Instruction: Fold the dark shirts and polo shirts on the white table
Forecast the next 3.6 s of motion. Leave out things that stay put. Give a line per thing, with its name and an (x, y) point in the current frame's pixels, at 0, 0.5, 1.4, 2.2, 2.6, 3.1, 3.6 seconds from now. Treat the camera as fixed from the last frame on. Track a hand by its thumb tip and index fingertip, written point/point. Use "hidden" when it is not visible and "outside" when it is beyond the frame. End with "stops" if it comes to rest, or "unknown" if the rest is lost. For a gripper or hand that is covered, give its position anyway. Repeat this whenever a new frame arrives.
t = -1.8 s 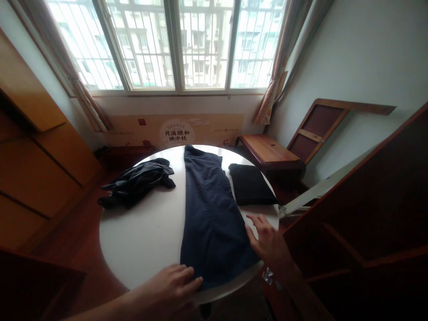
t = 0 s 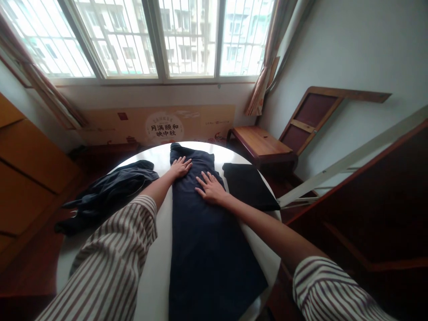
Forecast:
navy blue shirt: (204, 225) (204, 221) (204, 235) (207, 242) (206, 242) (204, 239) (197, 265)
left hand: (192, 164)/(192, 159) (192, 163)/(191, 157) (164, 304)/(179, 274) (170, 320)/(187, 319) (173, 309)/(190, 307) (181, 318)/(197, 302) outside
right hand: (193, 190)/(194, 183) (197, 242)/(191, 214) (257, 320)/(239, 287) (269, 306)/(247, 299) (267, 314)/(249, 292) outside/(240, 286) (281, 310)/(260, 290)

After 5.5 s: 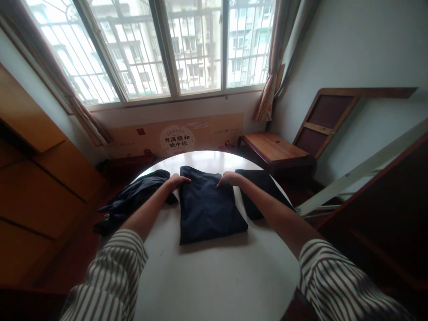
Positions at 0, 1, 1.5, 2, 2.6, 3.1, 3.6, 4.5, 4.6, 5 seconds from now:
navy blue shirt: (209, 207) (216, 231) (218, 231) (215, 232) (219, 248) (221, 250) (221, 250) (213, 233) stops
left hand: (194, 178)/(188, 177) (190, 241)/(207, 231) (219, 233)/(221, 220) (189, 177)/(188, 171) (181, 276)/(197, 275) (201, 307)/(202, 298) (209, 298)/(195, 298) (191, 225)/(194, 214) (188, 211)/(192, 204) (192, 224)/(191, 215)
right hand: (213, 187)/(220, 182) (232, 203)/(219, 198) (214, 181)/(220, 175) (217, 175)/(218, 175) (262, 254)/(251, 254) (257, 247)/(248, 236) (230, 217)/(231, 212) (214, 206)/(215, 202) (213, 205)/(216, 204) (223, 221)/(224, 209)

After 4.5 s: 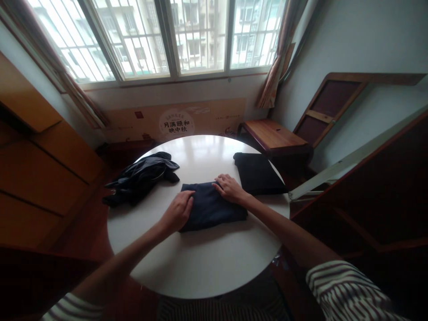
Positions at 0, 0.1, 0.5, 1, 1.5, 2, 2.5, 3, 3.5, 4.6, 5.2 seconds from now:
navy blue shirt: (212, 206) (210, 206) (212, 208) (210, 188) (214, 205) (214, 205) (214, 204) (218, 209) (237, 202) (265, 172) (266, 171)
grey polo shirt with white trim: (145, 173) (145, 173) (145, 173) (145, 173) (145, 173) (145, 173) (145, 173) (145, 173) (145, 173) (145, 173) (151, 163)
left hand: (193, 198)/(195, 190) (190, 186)/(193, 181) (194, 198)/(192, 191) (185, 207)/(200, 199) (202, 202)/(198, 187) (205, 197)/(202, 185) (202, 190)/(198, 183) (200, 203)/(193, 201) (210, 199)/(209, 196) (267, 189)/(258, 174) unknown
right hand: (213, 184)/(214, 181) (213, 183)/(215, 183) (222, 196)/(223, 187) (234, 198)/(220, 196) (219, 197)/(217, 185) (210, 198)/(208, 185) (225, 225)/(219, 210) (235, 194)/(235, 187) (232, 191)/(234, 173) (245, 161)/(241, 155) (225, 185)/(221, 190)

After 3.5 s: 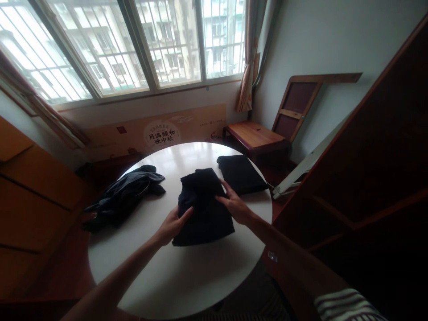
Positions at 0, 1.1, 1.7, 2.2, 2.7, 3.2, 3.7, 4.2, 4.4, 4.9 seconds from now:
navy blue shirt: (203, 208) (241, 173) (231, 174) stops
grey polo shirt with white trim: (129, 190) (129, 190) (134, 178) (138, 170) (189, 201) (188, 211) (189, 217) (186, 223) (188, 226) (209, 210)
left hand: (194, 207)/(195, 204) (250, 188)/(240, 175) unknown
right hand: (214, 195)/(216, 177) (228, 164)/(224, 159) (210, 191)/(206, 196) (187, 196)/(189, 185) (214, 195)/(218, 198) (223, 187)/(232, 194) (215, 183)/(215, 183) (192, 212)/(195, 192) (198, 198)/(189, 188) (217, 181)/(208, 159)

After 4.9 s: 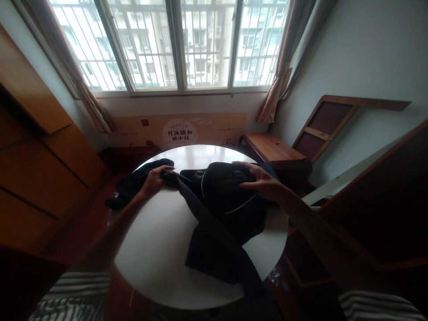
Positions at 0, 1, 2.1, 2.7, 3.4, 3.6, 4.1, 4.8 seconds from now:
grey polo shirt with white trim: (221, 214) (222, 218) (197, 191) (194, 219) (204, 215) (203, 213) (198, 204) (197, 211)
left hand: (171, 177)/(174, 170) (186, 174)/(186, 173) (165, 221)/(176, 212) (148, 229)/(144, 234) (196, 169)/(193, 164) (197, 166)/(193, 161) (195, 202)/(198, 200) (141, 271)/(147, 269)
right hand: (239, 186)/(232, 163) (256, 202)/(248, 197) (235, 219)/(232, 216) (239, 250)/(240, 259) (200, 178)/(201, 173) (198, 174)/(198, 170) (221, 241)/(216, 224) (265, 251)/(258, 258)

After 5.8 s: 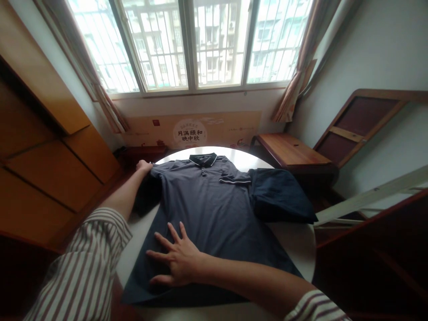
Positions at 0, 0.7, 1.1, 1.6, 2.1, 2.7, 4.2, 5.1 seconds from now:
grey polo shirt with white trim: (207, 223) (213, 218) (210, 225) (210, 224) (207, 220) (213, 214) (212, 222) (202, 220)
left hand: (154, 165)/(149, 162) (197, 171)/(192, 165) unknown
right hand: (151, 289)/(147, 253) (182, 227)/(181, 224) (227, 178)/(226, 174) (221, 162)/(222, 158) (213, 161)/(217, 157) (183, 256)/(178, 225) (224, 162)/(226, 157) (207, 156)/(208, 151)

